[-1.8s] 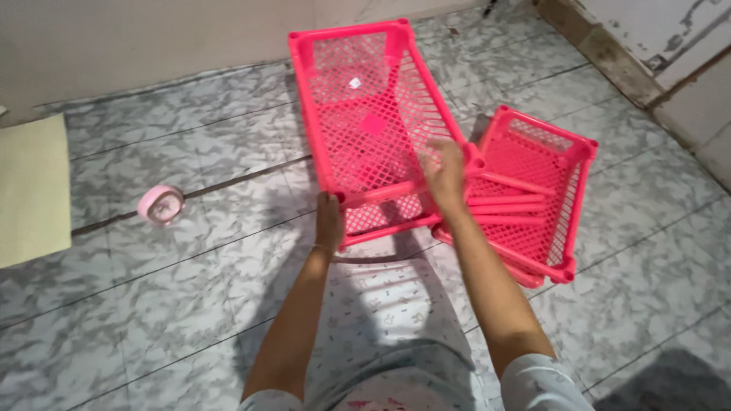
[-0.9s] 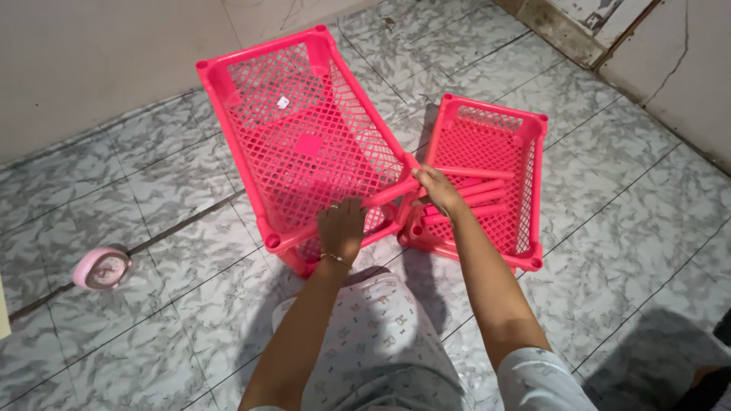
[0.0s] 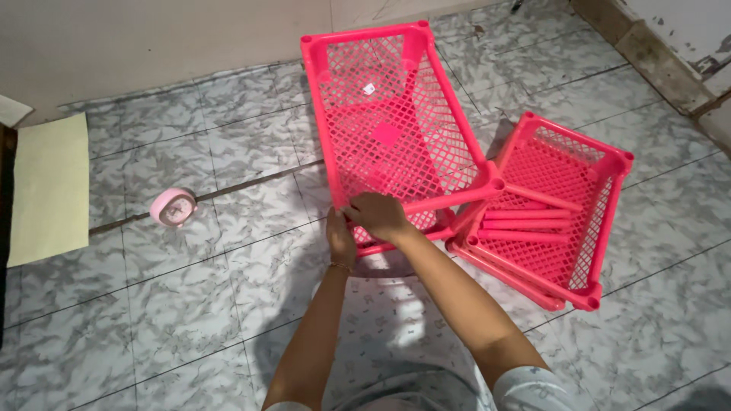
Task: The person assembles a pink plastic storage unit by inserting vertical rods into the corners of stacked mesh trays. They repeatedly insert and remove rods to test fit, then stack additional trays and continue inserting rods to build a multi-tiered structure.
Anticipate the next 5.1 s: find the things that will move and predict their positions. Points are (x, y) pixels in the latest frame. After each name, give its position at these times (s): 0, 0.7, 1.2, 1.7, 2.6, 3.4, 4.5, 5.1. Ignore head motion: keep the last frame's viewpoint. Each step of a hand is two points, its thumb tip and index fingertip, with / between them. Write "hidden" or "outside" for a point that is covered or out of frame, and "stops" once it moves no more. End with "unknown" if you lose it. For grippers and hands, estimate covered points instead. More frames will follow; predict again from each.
pink tiered mesh tray rack: (388, 137) (391, 136) (409, 122) (412, 119) (383, 138) (376, 148) stops
pink plastic rod: (524, 236) (524, 236) (524, 236) (536, 226) (569, 155) (504, 163) (493, 167) (493, 168)
left hand: (338, 214)/(347, 209) (336, 211)/(337, 208) (446, 215)/(446, 186) (423, 215)/(415, 201) (460, 218)/(450, 197) (463, 209)/(453, 190) stops
right hand: (345, 210)/(359, 214) (358, 212)/(364, 208) (536, 217)/(529, 220) (525, 223)/(526, 221) (553, 165)/(556, 158) (480, 173)/(488, 146) (473, 170)/(483, 147) (477, 175)/(487, 148)

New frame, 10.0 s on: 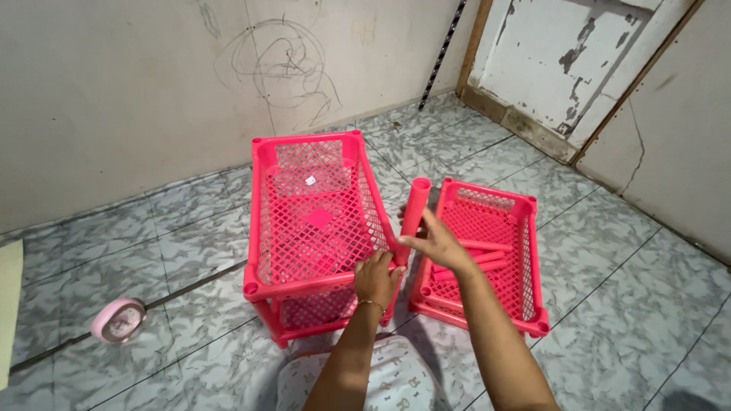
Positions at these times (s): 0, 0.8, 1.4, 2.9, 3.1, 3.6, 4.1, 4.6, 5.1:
pink tiered mesh tray rack: (319, 225) (318, 227) (322, 225) (329, 211) (332, 205) (331, 210) (331, 223) (325, 226) (324, 224)
pink plastic rod: (411, 221) (411, 222) (414, 222) (435, 204) stops
pink plastic rod: (483, 266) (483, 266) (483, 266) (477, 282) (482, 283) (497, 242) (330, 231) (286, 236) (277, 239)
left hand: (404, 269)/(393, 254) (405, 270)/(393, 254) (407, 272)/(395, 257) (402, 292)/(388, 287) (417, 265)/(405, 252) (381, 269)/(377, 250) (311, 303)/(296, 280) (299, 289)/(287, 274) (300, 288)/(287, 270)
right hand: (398, 239)/(404, 213) (404, 241)/(413, 217) (405, 243)/(410, 222) (470, 271)/(468, 280) (472, 273)/(472, 282) (484, 253)/(483, 242) (328, 269)/(318, 249) (282, 269)/(283, 240) (277, 273)/(275, 237)

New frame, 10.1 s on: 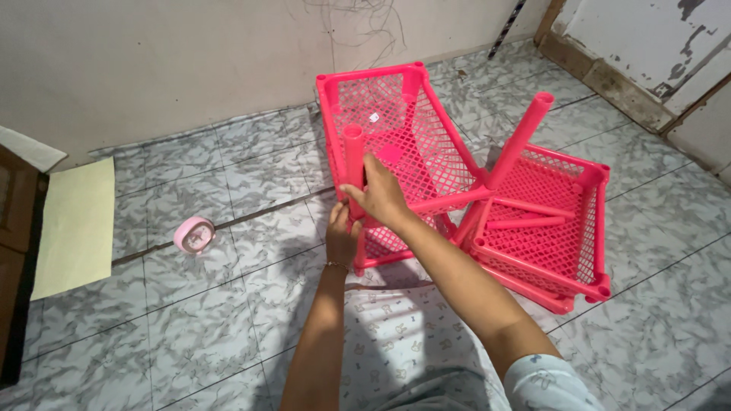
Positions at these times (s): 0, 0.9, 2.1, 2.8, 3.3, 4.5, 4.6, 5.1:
pink tiered mesh tray rack: (394, 161) (391, 162) (384, 176) (380, 173) (369, 181) (373, 163) (375, 163) (377, 158)
pink plastic rod: (355, 172) (406, 54) stops
left hand: (360, 221)/(351, 203) (357, 223)/(349, 223) (335, 231)/(300, 225) (340, 242)/(311, 240) (313, 223)/(277, 219) (422, 240)/(416, 218) (422, 240)/(413, 223) (458, 235)/(447, 217)
right hand: (343, 189)/(359, 161) (489, 167)/(471, 183) (343, 214)/(346, 217) (489, 152)/(504, 145) (479, 174)/(471, 190) (408, 278)/(398, 265) (450, 252)/(441, 250) (500, 228)/(512, 220)

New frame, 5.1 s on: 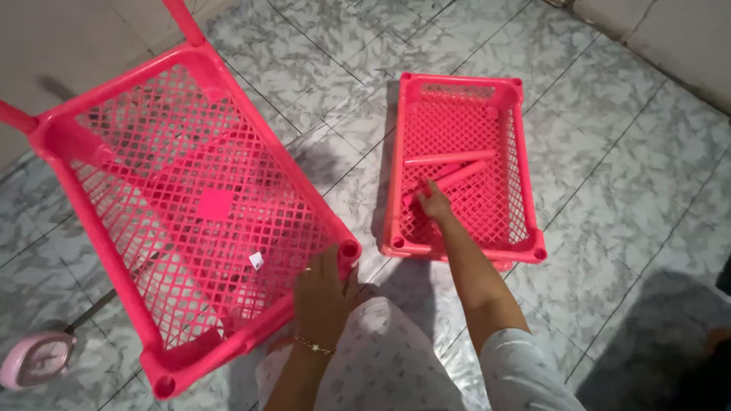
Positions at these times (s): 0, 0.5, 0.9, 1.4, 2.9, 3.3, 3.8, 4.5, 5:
pink tiered mesh tray rack: (203, 210) (197, 217) (193, 244) (185, 261) stops
pink plastic rod: (447, 182) (446, 179) (420, 172) (308, 254) (306, 307) (311, 301) (308, 329) (312, 301) (314, 303)
left hand: (356, 269)/(336, 248) (343, 278)/(328, 257) (338, 297)/(319, 276) (340, 284)/(317, 271) stops
right hand: (415, 189)/(426, 172) (426, 192)/(438, 182) (401, 210)/(399, 196) (327, 268)/(327, 239) (330, 283)/(319, 226) (326, 273)/(319, 225) (320, 290)/(308, 240) (323, 278)/(321, 231) (319, 277)/(325, 230)

